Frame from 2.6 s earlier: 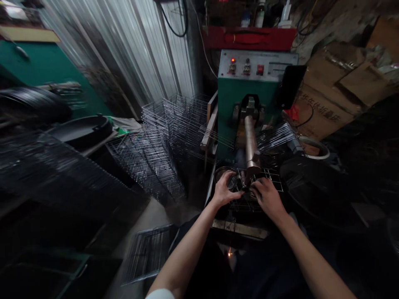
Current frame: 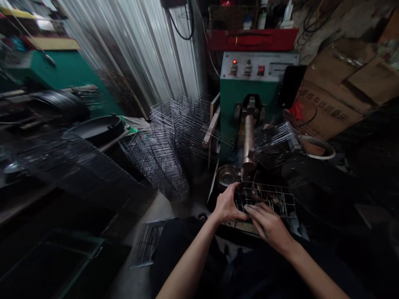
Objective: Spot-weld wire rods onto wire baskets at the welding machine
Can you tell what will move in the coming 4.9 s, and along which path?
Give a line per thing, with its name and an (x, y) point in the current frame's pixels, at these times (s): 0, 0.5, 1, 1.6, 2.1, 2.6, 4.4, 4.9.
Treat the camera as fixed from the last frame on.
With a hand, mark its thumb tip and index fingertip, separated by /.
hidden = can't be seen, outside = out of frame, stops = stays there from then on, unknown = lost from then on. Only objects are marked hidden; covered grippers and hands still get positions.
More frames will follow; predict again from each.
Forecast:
wire basket: (265, 205) (265, 202) (263, 197) (258, 190) (253, 185) (252, 184) hidden hidden
left hand: (246, 216)/(240, 183) (248, 214)/(241, 183) (247, 207)/(240, 177) (246, 196)/(239, 170) (244, 189)/(237, 164) (243, 187)/(236, 163) unknown
right hand: (254, 216)/(242, 207) (257, 214)/(244, 206) (253, 205)/(242, 199) (248, 190)/(244, 190) (250, 183)/(251, 186) (249, 182)/(248, 183) (393, 248)/(398, 245) (367, 276)/(367, 273)

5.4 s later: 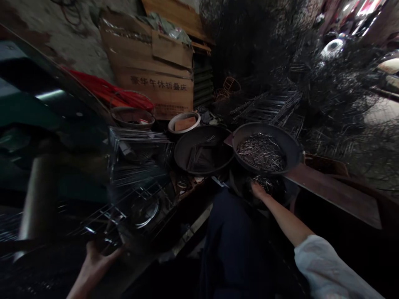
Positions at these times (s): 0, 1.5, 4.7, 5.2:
wire basket: (115, 220) (118, 220) (122, 249) (126, 249)
bunch of short wire rods: (262, 184) (257, 197) hidden hidden
left hand: (126, 242)/(104, 240) (131, 240)/(105, 241) (126, 285)/(98, 258) outside/(89, 274)
right hand: (248, 192)/(248, 187) (252, 201)/(253, 203) unknown

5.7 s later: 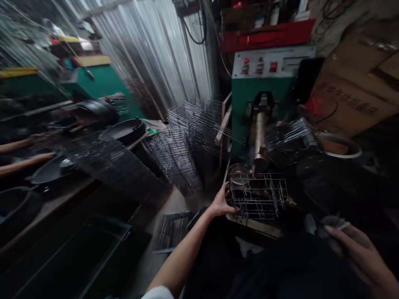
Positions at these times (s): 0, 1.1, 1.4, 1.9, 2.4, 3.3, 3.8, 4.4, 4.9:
wire basket: (257, 197) (256, 196) (256, 192) (252, 184) (254, 184) (257, 182) (247, 191) (244, 205) (257, 204)
bunch of short wire rods: (334, 222) (264, 199) (264, 194) (262, 183) (265, 188) hidden hidden (259, 211) (262, 205)
left hand: (238, 211)/(231, 182) (236, 211)/(230, 182) (237, 207)/(231, 180) (237, 196)/(231, 174) (238, 192)/(234, 172) (238, 200)/(233, 172) (233, 211)/(234, 182) (241, 213)/(239, 184) (249, 211)/(244, 185)
right hand: (320, 221)/(314, 218) (265, 206)/(255, 198) (266, 201)/(255, 194) (259, 185)/(259, 187) (259, 181)/(263, 183) unknown

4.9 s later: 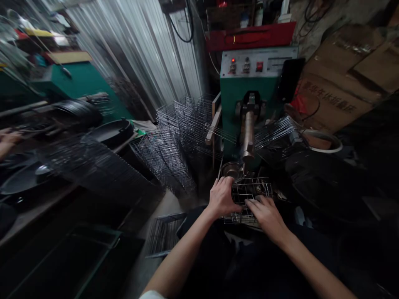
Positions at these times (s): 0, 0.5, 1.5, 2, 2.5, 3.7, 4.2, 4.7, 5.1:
wire basket: (247, 200) (250, 197) (246, 184) (243, 178) (243, 177) (245, 197) (248, 195) (246, 190) (244, 184)
bunch of short wire rods: (252, 201) (253, 201) (254, 182) (253, 176) (312, 201) (250, 199) (252, 197) (252, 189) (253, 182)
left hand: (240, 208)/(235, 182) (241, 206)/(235, 181) (242, 187)/(234, 167) (242, 177)/(234, 157) (227, 194)/(218, 167) (239, 206)/(238, 175) (241, 206)/(241, 175) (242, 197)/(241, 167) (243, 189)/(239, 162)
right hand: (255, 208)/(245, 201) (254, 207)/(244, 200) (252, 185)/(249, 184) (251, 174)/(250, 176) (303, 202)/(308, 201) (250, 207)/(241, 199) (254, 207)/(243, 199) (256, 197)/(243, 190) (253, 187)/(248, 185)

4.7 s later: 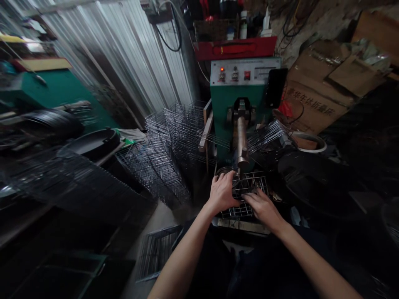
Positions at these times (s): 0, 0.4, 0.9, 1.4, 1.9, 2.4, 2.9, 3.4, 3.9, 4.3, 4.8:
wire basket: (243, 195) (241, 190) (239, 185) (238, 182) (239, 182) (241, 205) (238, 222) (246, 207) (245, 198) (243, 193) (241, 187)
bunch of short wire rods: (249, 194) (250, 187) (251, 181) (253, 180) (291, 201) (263, 217) (245, 221) (252, 206) (250, 195) (249, 192) (251, 179)
left hand: (240, 203)/(236, 173) (240, 195)/(234, 167) (237, 186)/(233, 160) (235, 186)/(228, 155) (224, 200)/(216, 174) (217, 221)/(210, 184) (231, 228)/(229, 184) (240, 216)/(235, 173) (240, 206)/(233, 166) (241, 198)/(233, 161) (236, 186)/(233, 152)
right hand: (254, 202)/(240, 196) (249, 192)/(245, 190) (250, 183)/(247, 181) (253, 180)/(251, 181) (286, 197)/(292, 195) (271, 222)/(261, 216) (244, 227)/(239, 227) (254, 215)/(242, 207) (253, 203)/(241, 197) (249, 195)/(244, 192) (250, 182)/(249, 182)

